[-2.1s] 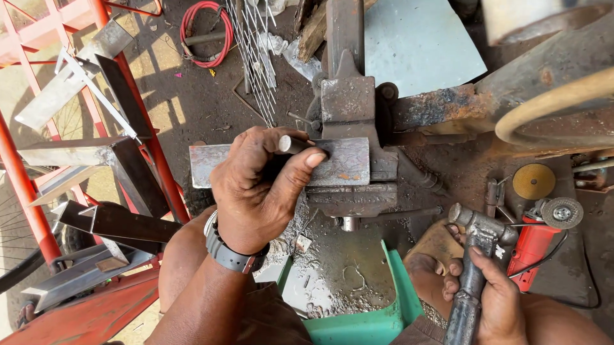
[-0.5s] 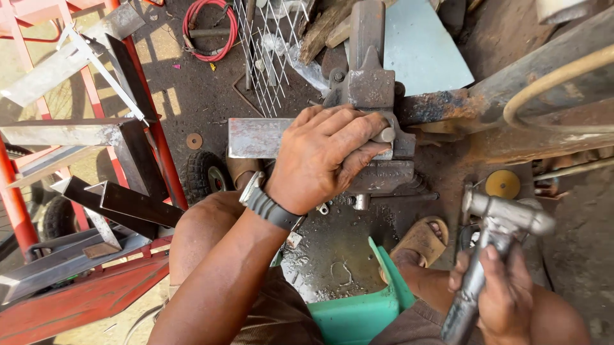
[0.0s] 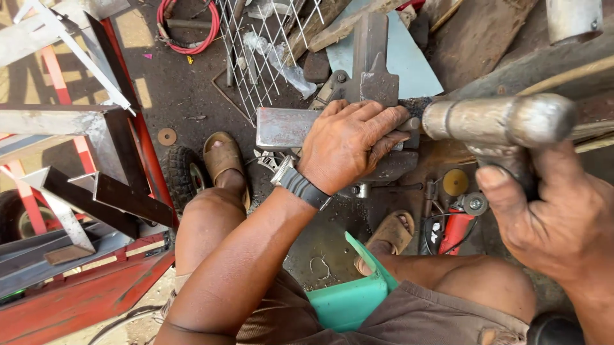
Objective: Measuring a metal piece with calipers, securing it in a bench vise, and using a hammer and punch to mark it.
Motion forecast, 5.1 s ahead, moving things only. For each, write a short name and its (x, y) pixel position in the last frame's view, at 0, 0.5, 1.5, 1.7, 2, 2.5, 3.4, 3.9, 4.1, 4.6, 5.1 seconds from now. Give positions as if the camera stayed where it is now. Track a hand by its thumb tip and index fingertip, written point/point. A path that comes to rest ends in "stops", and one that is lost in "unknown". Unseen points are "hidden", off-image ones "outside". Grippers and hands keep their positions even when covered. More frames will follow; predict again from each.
short steel punch: (410, 125) (412, 121) (369, 97) (362, 100) (368, 108) (374, 112) (406, 127) (410, 128) (408, 123) (407, 123) (232, 81)
metal-handled ball-peen hammer: (508, 153) (582, 236) (457, 227) (449, 225) (445, 219) (441, 220) (512, 149) (526, 162) (530, 166) (548, 191) (415, 251)
left hand: (405, 138)/(402, 113) (405, 136)/(404, 113) (379, 114)/(371, 97) (376, 113)/(362, 108) (380, 122)/(366, 115) (385, 124)/(372, 118) (399, 139)/(401, 116) (399, 139)/(403, 113) (397, 138)/(399, 113) (400, 138)/(395, 115) (240, 85)/(221, 70)
right hand: (491, 175)/(521, 118) (558, 222)/(562, 198) (465, 216)/(459, 219) (456, 207)/(442, 204) (450, 202)/(441, 199) (443, 203)/(436, 200) (489, 163)/(485, 123) unknown

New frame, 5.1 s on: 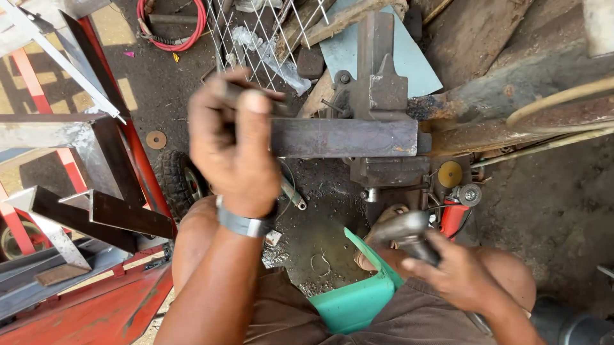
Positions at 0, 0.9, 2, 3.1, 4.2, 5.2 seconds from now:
short steel punch: (248, 96) (173, 57) (233, 65) (289, 77) (261, 161) hidden
bent flat steel bar: (336, 138) (336, 138) (336, 138) (336, 138) (330, 203) (312, 102)
steel vise handle: (398, 190) (398, 190) (399, 194) (339, 195) hidden (254, 244)
left hand: (256, 100)/(234, 84) (187, 48)/(180, 47) (260, 67)/(229, 43) (312, 89)/(300, 53) (288, 202)/(282, 150) (189, 139)/(223, 149)
right hand: (408, 263)/(410, 246) (365, 209)/(367, 192) (426, 192)/(429, 194) (315, 222)/(328, 180) (308, 258)/(319, 203) unknown

